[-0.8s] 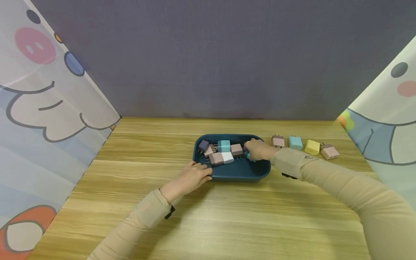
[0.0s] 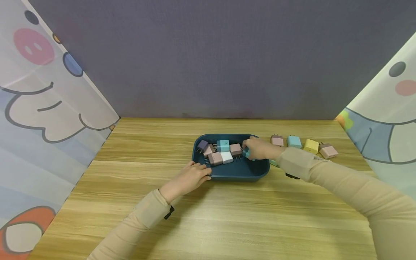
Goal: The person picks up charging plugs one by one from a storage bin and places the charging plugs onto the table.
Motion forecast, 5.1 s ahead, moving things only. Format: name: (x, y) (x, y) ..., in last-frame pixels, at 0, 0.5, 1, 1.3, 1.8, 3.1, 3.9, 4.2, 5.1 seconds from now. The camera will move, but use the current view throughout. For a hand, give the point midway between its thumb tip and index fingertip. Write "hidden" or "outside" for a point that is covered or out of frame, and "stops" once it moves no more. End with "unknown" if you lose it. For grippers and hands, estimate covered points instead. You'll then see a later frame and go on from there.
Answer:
teal two-tone charging plug: (247, 153) (248, 150) (255, 148) (260, 146) (268, 145) (287, 148) (293, 154) (294, 156) (295, 162)
right hand: (247, 155) (249, 152) (255, 149) (260, 148) (269, 146) (288, 149) (295, 156) (297, 158) (298, 163)

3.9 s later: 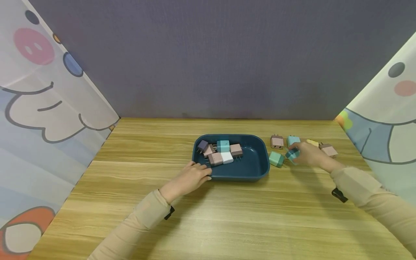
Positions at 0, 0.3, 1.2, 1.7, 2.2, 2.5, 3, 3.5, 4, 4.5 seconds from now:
teal two-tone charging plug: (293, 154) (294, 157) (296, 162) (296, 163) stops
right hand: (295, 156) (297, 158) (298, 163) (298, 165) (298, 165) (297, 163) (295, 151) (281, 145) (262, 144) (242, 150)

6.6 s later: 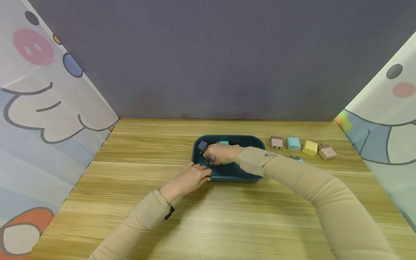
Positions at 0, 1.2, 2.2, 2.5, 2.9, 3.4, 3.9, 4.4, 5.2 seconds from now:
pink two-tone charging plug: (212, 159) (212, 161) (217, 156) (221, 154) (230, 152) (240, 148) (252, 146) (263, 145) (282, 145)
right hand: (209, 164) (210, 167) (215, 160) (220, 160) (228, 156) (240, 151) (253, 148) (264, 147) (284, 149)

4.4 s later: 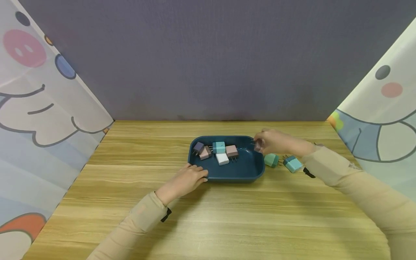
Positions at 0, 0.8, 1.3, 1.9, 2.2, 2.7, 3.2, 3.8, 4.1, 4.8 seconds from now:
pink two-tone charging plug: (259, 145) (277, 145) (289, 147) (301, 150) (304, 152) (307, 156) (310, 160) (310, 164) stops
right hand: (260, 147) (280, 148) (290, 149) (302, 152) (307, 154) (311, 158) (314, 161) (315, 166) (314, 167) (312, 167)

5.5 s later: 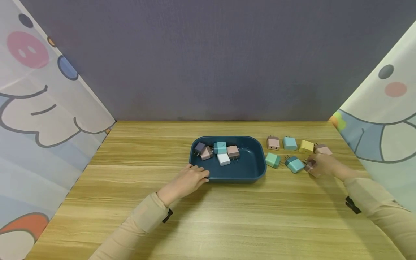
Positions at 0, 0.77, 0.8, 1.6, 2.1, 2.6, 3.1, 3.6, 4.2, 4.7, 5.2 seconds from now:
right hand: (315, 169) (313, 162) (313, 161) (290, 149) (280, 146) (269, 142) (254, 140) (243, 142) (226, 146) (219, 150) (216, 152)

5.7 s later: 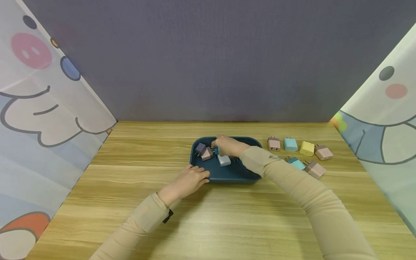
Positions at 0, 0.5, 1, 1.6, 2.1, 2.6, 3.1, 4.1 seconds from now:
teal two-tone charging plug: (217, 150) (217, 151) (218, 151) (219, 150) (220, 150) (222, 150) (226, 151) (238, 152)
right hand: (215, 154) (216, 154) (218, 153) (218, 152) (219, 152) (222, 152) (225, 154) (239, 154)

